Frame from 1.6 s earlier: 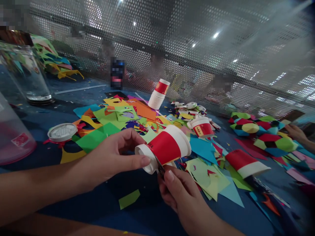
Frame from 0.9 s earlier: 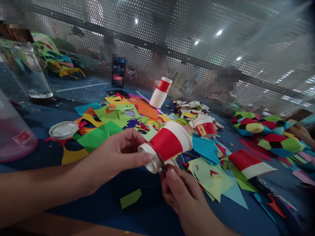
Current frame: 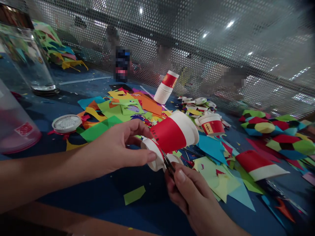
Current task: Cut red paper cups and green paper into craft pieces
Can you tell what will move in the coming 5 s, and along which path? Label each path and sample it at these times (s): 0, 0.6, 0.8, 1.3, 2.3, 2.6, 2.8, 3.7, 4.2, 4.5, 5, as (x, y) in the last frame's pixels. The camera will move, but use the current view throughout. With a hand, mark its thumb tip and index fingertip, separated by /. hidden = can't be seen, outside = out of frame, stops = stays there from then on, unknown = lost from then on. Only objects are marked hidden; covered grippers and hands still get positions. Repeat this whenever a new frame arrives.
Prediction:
red and white paper cup: (171, 136) (175, 138) (177, 138) (177, 139) (177, 138) (176, 140) (177, 139) (180, 140) stops
left hand: (159, 156)/(151, 140) (159, 160)/(152, 139) (160, 160)/(154, 138) (162, 157)/(155, 134) (162, 156)/(150, 139) stops
right hand: (171, 164)/(173, 190) (169, 163)/(170, 189) (169, 163)/(169, 189) (172, 166)/(167, 188) (171, 171)/(168, 185) (172, 168)/(161, 187) (172, 168)/(162, 188) (174, 169)/(160, 186) (176, 172)/(165, 180) (174, 167)/(165, 192) (172, 168)/(167, 194)

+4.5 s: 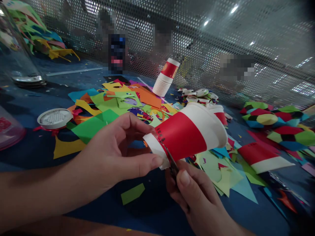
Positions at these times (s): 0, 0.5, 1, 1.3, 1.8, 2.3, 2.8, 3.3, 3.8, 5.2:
red and white paper cup: (185, 134) (186, 135) (184, 134) (181, 133) (185, 135) (182, 134) (185, 135) (148, 117) stops
white paper cup base: hidden hidden hidden hidden hidden hidden hidden (157, 147) (149, 124) (157, 178)
black thread snips: (174, 168) (175, 169) (172, 169) (171, 168) (171, 170) (172, 169) (173, 168) (177, 171) (195, 166) hidden
left hand: (165, 154)/(149, 135) (166, 155)/(150, 135) (165, 159)/(150, 136) (164, 159)/(154, 133) (164, 163)/(155, 128) (162, 160)/(152, 124) (166, 162)/(154, 123) (164, 158)/(155, 121) (150, 116)/(147, 110) outside/(172, 187)
right hand: (177, 167)/(166, 191) (174, 166)/(169, 193) (177, 167)/(173, 193) (177, 166)/(171, 193) (176, 170)/(163, 189) (174, 169)/(163, 176) (173, 164)/(165, 190) (175, 164)/(167, 189) (202, 153)/(178, 174) unknown

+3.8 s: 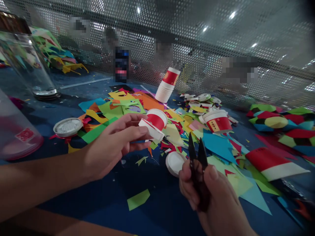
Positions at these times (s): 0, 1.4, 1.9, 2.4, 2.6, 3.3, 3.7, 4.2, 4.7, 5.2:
white paper cup base: (152, 130) (162, 183) (156, 178) (158, 177) (159, 177) (161, 191) (161, 191) hidden hidden hidden
white paper cup base: (176, 163) (176, 163) (176, 163) (176, 163) (176, 163) (184, 173) (184, 175) (184, 176) (184, 175) (186, 175)
black thread snips: (199, 172) hidden (223, 205) (227, 208) (227, 208) (227, 208) hidden hidden hidden hidden
clear pen with black tip: hidden hidden hidden hidden hidden (287, 158) (236, 175) (226, 177) (220, 163) (227, 180)
left hand: (152, 124)/(150, 118) outside/(176, 192) (156, 200)/(163, 168) (148, 187)/(164, 162) (157, 195)/(165, 159) (181, 189)/(184, 153) (179, 187)/(187, 153) (178, 183)/(189, 157) (183, 184)/(190, 156) (184, 183)/(189, 163)

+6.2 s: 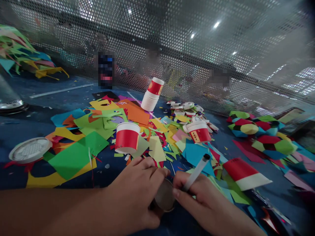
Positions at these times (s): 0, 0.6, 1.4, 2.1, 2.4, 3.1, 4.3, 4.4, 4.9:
white paper cup base: (165, 195) (164, 196) (164, 197) (164, 195) (164, 196) (164, 195) (157, 188) stops
clear pen with black tip: (195, 174) (204, 199) (205, 204) (206, 188) (200, 187) (202, 187) (196, 189) stops
left hand: (160, 210)/(167, 177) (157, 204)/(166, 182) (161, 207)/(165, 184) (158, 207)/(167, 169) (157, 207)/(168, 169) (155, 203)/(168, 167) (149, 196)/(165, 168) stops
right hand: (173, 187)/(179, 202) (165, 187)/(169, 200) (167, 185)/(172, 198) (173, 181)/(179, 189) (171, 188)/(176, 195) (171, 183)/(177, 193) (167, 183)/(173, 187) (168, 179)/(173, 184) (170, 188)/(178, 192)

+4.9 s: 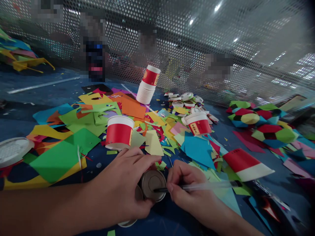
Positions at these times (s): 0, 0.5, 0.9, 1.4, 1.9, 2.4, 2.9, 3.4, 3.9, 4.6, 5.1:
clear pen with black tip: (197, 187) (196, 185) (201, 179) (199, 183) (201, 185) (202, 183) (203, 185) (205, 181) (204, 182) (200, 176) (193, 180)
left hand: (147, 192)/(161, 163) (146, 194)/(161, 163) (146, 192)/(161, 163) (145, 192)/(161, 162) (145, 192)/(161, 160) (143, 192)/(162, 160) (141, 192)/(161, 161) (145, 191)/(162, 160) (145, 193)/(162, 160) (151, 204)/(164, 159) (146, 201)/(167, 171)
right hand: (168, 185)/(176, 188) (167, 182)/(175, 186) (172, 172)/(178, 177) (169, 178)/(176, 182) (173, 180)/(181, 184) (173, 176)/(180, 180) (175, 183)/(182, 186) (176, 174)/(184, 179) (175, 176)/(183, 180) (166, 170)/(178, 177) (165, 177)/(174, 182)

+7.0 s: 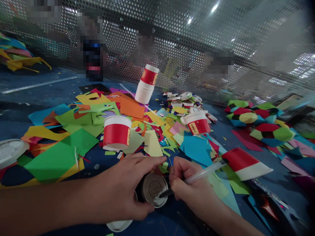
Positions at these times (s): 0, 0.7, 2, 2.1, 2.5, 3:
right hand: (171, 179)/(180, 183) (173, 175)/(182, 179) (171, 178)/(180, 184) (171, 178)/(180, 184) (170, 169)/(178, 176) (174, 179)/(181, 182)

